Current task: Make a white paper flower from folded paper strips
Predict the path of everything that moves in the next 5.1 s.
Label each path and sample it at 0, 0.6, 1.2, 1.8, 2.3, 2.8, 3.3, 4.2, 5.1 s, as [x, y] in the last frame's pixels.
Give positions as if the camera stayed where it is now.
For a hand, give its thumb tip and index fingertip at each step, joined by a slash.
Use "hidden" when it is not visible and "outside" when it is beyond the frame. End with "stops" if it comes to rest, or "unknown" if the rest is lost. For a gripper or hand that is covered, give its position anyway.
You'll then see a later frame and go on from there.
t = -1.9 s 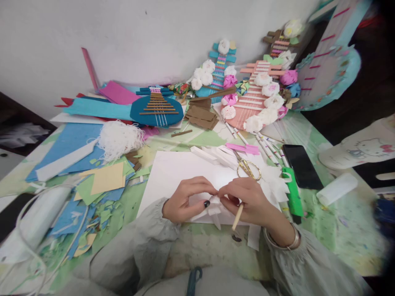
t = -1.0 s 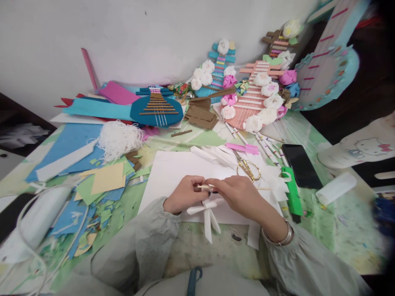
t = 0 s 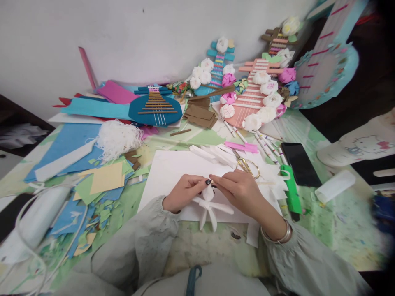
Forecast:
white paper strip flower: [208, 204] [210, 203] [211, 202] [212, 202] [211, 198] [213, 199] [213, 196] [213, 194] [202, 198]
left hand: [211, 181]/[214, 192] [211, 186]/[219, 184] [215, 193]/[220, 182] [216, 192]/[221, 184] [212, 186]/[218, 182] [212, 191]/[218, 184] [211, 185]/[213, 185] [211, 185]/[213, 188] [204, 191]/[206, 190]
right hand: [217, 183]/[211, 178] [218, 183]/[223, 186] [218, 184]/[224, 185] [217, 184]/[225, 185] [220, 183]/[227, 187] [216, 185]/[229, 189] [218, 183]/[228, 184] [216, 183]/[224, 184] [206, 187]/[204, 187]

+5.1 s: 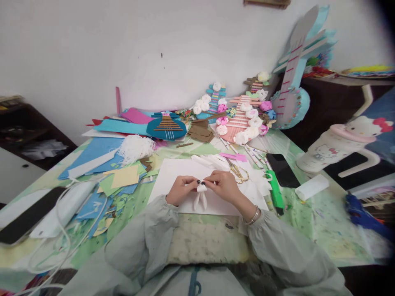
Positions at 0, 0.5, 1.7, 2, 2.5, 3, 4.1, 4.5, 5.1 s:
left hand: [203, 182]/[204, 184] [203, 189]/[203, 188] [73, 193]/[37, 195] [72, 190]/[30, 197] [196, 176]/[198, 171] [202, 189]/[204, 183] [199, 189]/[200, 190] [197, 189]/[197, 193] [198, 190]/[199, 194]
right hand: [204, 181]/[203, 183] [204, 185]/[199, 187] [206, 188]/[201, 191] [206, 188]/[202, 193] [205, 187]/[200, 188] [203, 187]/[200, 189] stops

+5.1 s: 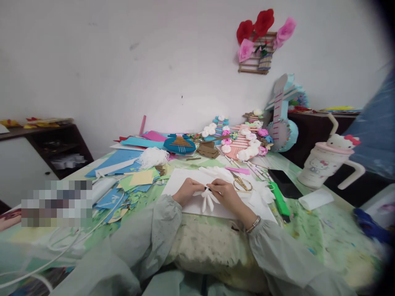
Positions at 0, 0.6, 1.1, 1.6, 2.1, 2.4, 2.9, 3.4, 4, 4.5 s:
white paper strip flower: [207, 195] [205, 193] [204, 188] [206, 188] [204, 186] [203, 185] [206, 195] [209, 203] [209, 201] [209, 200]
thin wooden stick: hidden hidden hidden hidden hidden hidden [222, 178] [220, 186] [217, 188] [216, 188]
left hand: [206, 189]/[207, 193] [205, 188]/[205, 191] [201, 181]/[203, 182] [207, 188]/[208, 186] [206, 187]/[207, 184] [203, 182]/[203, 178] [206, 190]/[206, 185] [211, 198]/[212, 194] [210, 195]/[207, 191] [208, 191]/[207, 186]
right hand: [210, 188]/[205, 190] [209, 187]/[204, 189] [211, 184]/[203, 181] [210, 185]/[203, 184] [211, 184]/[203, 182] [212, 184]/[204, 179] [221, 181]/[218, 181] [212, 192]/[214, 188] [210, 191]/[215, 192] [210, 192]/[213, 192]

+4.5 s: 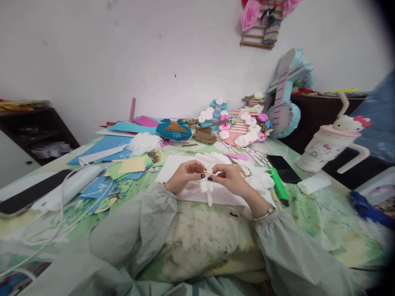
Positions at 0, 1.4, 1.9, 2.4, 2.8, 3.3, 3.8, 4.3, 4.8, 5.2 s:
left hand: [205, 177]/[204, 171] [207, 178]/[203, 177] [209, 177]/[203, 175] [209, 174]/[209, 174] [208, 176]/[209, 174] [205, 171]/[204, 179] [206, 176]/[207, 177] [207, 175]/[202, 185] [207, 176]/[204, 185] [209, 177]/[207, 183]
right hand: [208, 178]/[211, 178] [209, 178]/[213, 179] [206, 180]/[218, 182] [216, 173]/[208, 171] [214, 173]/[206, 170] [212, 173]/[205, 170] [212, 175]/[212, 177] stops

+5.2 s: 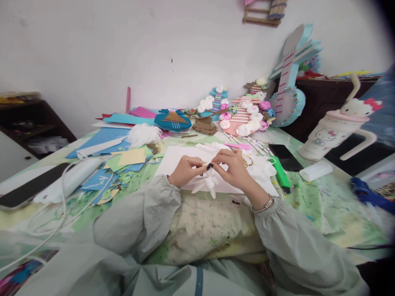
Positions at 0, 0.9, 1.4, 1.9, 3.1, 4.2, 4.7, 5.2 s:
left hand: [211, 166]/[209, 173] [209, 166]/[210, 168] [211, 168]/[211, 164] [210, 169]/[212, 167] [210, 167]/[212, 169] [211, 169]/[211, 164] stops
right hand: [212, 163]/[213, 167] [211, 162]/[215, 167] [212, 161]/[216, 166] [212, 161]/[215, 166] [212, 162]/[220, 168] [211, 159]/[221, 166] stops

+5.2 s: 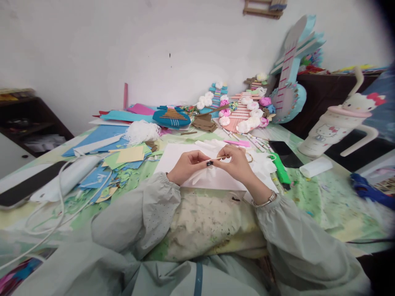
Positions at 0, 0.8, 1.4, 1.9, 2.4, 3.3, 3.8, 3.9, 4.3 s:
white paper strip flower: [209, 172] [209, 172] [208, 166] [209, 163] [209, 164] [211, 158] [206, 166] stops
left hand: [212, 163]/[211, 162] [211, 165]/[210, 162] [210, 167]/[210, 157] [208, 166]/[208, 163] [209, 166]/[208, 164] [217, 182]/[231, 169] unknown

